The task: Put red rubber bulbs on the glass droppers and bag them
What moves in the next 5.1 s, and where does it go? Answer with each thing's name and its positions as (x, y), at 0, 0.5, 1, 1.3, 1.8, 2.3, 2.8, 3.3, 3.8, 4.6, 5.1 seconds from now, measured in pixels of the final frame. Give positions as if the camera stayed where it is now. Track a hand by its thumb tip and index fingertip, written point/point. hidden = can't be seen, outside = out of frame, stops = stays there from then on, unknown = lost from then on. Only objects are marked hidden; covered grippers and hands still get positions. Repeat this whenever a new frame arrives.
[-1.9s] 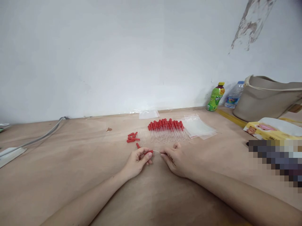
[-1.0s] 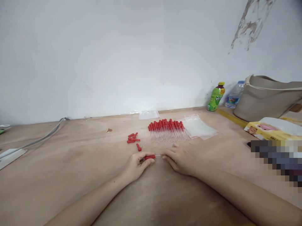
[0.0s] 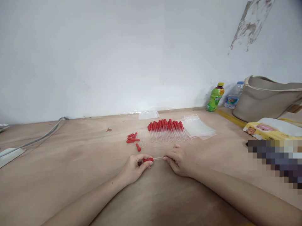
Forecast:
red rubber bulb: (148, 160) (148, 162) (151, 159) (180, 130) (180, 127) (179, 126) hidden hidden hidden hidden hidden
clear glass dropper tube: (159, 158) (159, 159) (161, 158) (175, 133) hidden hidden hidden hidden hidden hidden hidden
red rubber bulb: (138, 148) (138, 148) (138, 148) (138, 148) (138, 148) (138, 148) (135, 148) (135, 146) (138, 150) (150, 154) (152, 159)
clear glass dropper tube: hidden hidden hidden hidden hidden hidden hidden hidden (153, 140) (161, 154) (161, 158)
left hand: (152, 162)/(154, 161) (152, 163)/(154, 163) (150, 161)/(151, 152) (147, 159)/(148, 160) (144, 157)/(140, 159) (142, 151)/(140, 148) (137, 150)/(138, 148) (133, 149)/(137, 142) (141, 151)/(143, 151) (152, 155)/(154, 155) (154, 159)/(157, 161)
right hand: (166, 158)/(167, 163) (163, 158)/(167, 166) (166, 157)/(169, 161) (177, 132)/(180, 138) (175, 128)/(180, 132) (173, 128)/(177, 130) (146, 136)/(147, 137) (146, 137)/(148, 138) (155, 139)/(155, 139) (168, 157)/(165, 157) (167, 159)/(166, 161)

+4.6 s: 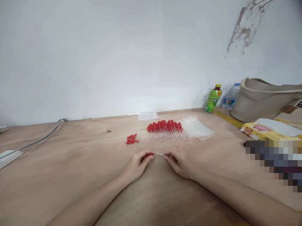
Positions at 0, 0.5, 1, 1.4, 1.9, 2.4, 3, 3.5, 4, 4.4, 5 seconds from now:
red rubber bulb: (150, 154) (152, 160) (150, 158) (150, 160) (149, 162) (149, 162) (181, 130) (182, 128) hidden hidden hidden
clear glass dropper tube: (160, 154) (160, 159) (160, 156) (160, 158) (159, 160) (158, 161) (177, 134) hidden hidden hidden hidden
left hand: (152, 156)/(154, 156) (154, 160)/(156, 161) (155, 161)/(155, 158) (154, 162)/(155, 161) (154, 164)/(155, 163) (153, 163)/(155, 162) (144, 158)/(146, 152) (145, 157)/(147, 155) (136, 146)/(137, 146) (134, 142)/(137, 141) (138, 148)/(141, 141)
right hand: (167, 157)/(164, 158) (166, 160)/(165, 162) (167, 157)/(165, 159) (168, 158)/(164, 160) (164, 160)/(162, 163) (161, 159)/(162, 166) (178, 133)/(179, 137) (178, 129)/(181, 132) (151, 141)/(152, 144) (142, 137)/(144, 137) (163, 139)/(162, 138)

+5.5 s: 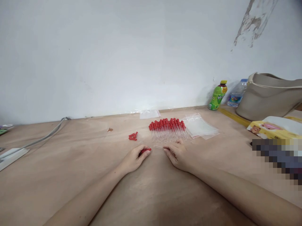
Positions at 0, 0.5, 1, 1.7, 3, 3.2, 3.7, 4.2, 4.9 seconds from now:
red rubber bulb: (146, 150) (147, 152) (149, 155) (148, 153) (147, 156) (147, 156) (180, 118) (177, 121) hidden
clear glass dropper tube: (160, 148) (158, 152) (157, 154) (158, 152) (156, 155) (156, 155) (179, 132) hidden hidden
left hand: (149, 151)/(151, 152) (150, 153)/(151, 154) (151, 157)/(153, 159) (151, 154)/(153, 155) (153, 157)/(154, 161) (152, 159)/(153, 156) (138, 153)/(137, 149) (137, 151)/(138, 148) (134, 148)/(136, 148)
right hand: (167, 150)/(163, 149) (163, 155)/(158, 154) (163, 153)/(160, 155) (165, 153)/(162, 153) (157, 153)/(159, 160) (158, 154)/(162, 160) (178, 127)/(177, 132) (172, 125)/(174, 131) (143, 138)/(146, 140)

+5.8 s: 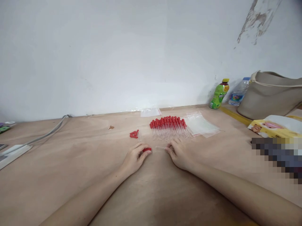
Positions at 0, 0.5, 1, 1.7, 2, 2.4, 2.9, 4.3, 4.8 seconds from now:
red rubber bulb: (147, 149) (150, 150) (152, 155) (150, 154) (150, 155) (150, 155) (142, 133) (149, 126) (149, 126)
clear glass dropper tube: (161, 148) (160, 150) (160, 154) (160, 153) (159, 154) (159, 154) (152, 143) (151, 134) (151, 134)
left hand: (150, 150)/(152, 150) (153, 152)/(155, 150) (155, 157)/(156, 155) (154, 156)/(155, 154) (154, 157)/(155, 155) (154, 158)/(156, 156) (148, 134)/(143, 130) (136, 131)/(133, 131) (140, 132)/(140, 128)
right hand: (167, 148)/(168, 150) (166, 150)/(165, 153) (166, 152)/(165, 155) (164, 152)/(164, 155) (164, 154)/(163, 158) (162, 154)/(164, 160) (162, 151)/(158, 150) (170, 145)/(167, 142) (170, 146)/(167, 143)

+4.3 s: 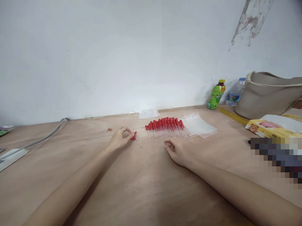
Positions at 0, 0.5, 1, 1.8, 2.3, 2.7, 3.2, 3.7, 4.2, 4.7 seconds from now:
red rubber bulb: hidden hidden hidden (127, 137) (127, 139) (138, 143) (145, 150) (147, 151) (149, 156) (147, 151)
clear glass dropper tube: hidden hidden hidden hidden (160, 154) (165, 155) (157, 148) (156, 151) (156, 155) (157, 151)
left hand: (133, 133)/(131, 133) (138, 134)/(139, 129) (138, 131)/(134, 125) (130, 138)/(125, 135) (133, 138)/(132, 137) (141, 145)/(141, 143) (147, 152)/(150, 149) (150, 153)/(153, 151) (151, 157)/(155, 156) (149, 154)/(151, 149)
right hand: (168, 147)/(165, 144) (167, 147)/(165, 145) (167, 148)/(164, 145) (140, 143)/(144, 145) (161, 153)/(163, 157) (162, 157)/(164, 152) (162, 149)/(161, 151) (160, 152)/(158, 154) (160, 154)/(157, 156) (162, 151)/(159, 152)

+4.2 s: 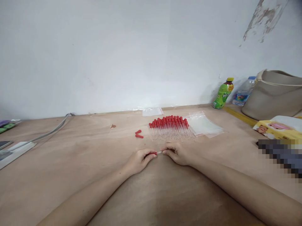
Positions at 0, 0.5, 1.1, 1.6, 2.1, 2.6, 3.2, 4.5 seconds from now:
red rubber bulb: (153, 153) (151, 148) (151, 152) (152, 153) (143, 138) (148, 120) (150, 124) hidden
clear glass dropper tube: (160, 153) (160, 148) (160, 151) (160, 152) (152, 147) (152, 129) (152, 133) hidden
left hand: (155, 155)/(159, 154) (153, 151)/(155, 147) (154, 154)/(156, 152) (155, 156)/(157, 154) (148, 140)/(144, 135) (152, 123)/(148, 120) (142, 129)/(142, 128) (141, 136)/(140, 138)
right hand: (165, 152)/(161, 154) (166, 149)/(163, 150) (165, 151)/(163, 153) (163, 152)/(164, 156) (161, 156)/(159, 155) (164, 150)/(162, 149) (164, 151)/(162, 152) (146, 129)/(148, 132)

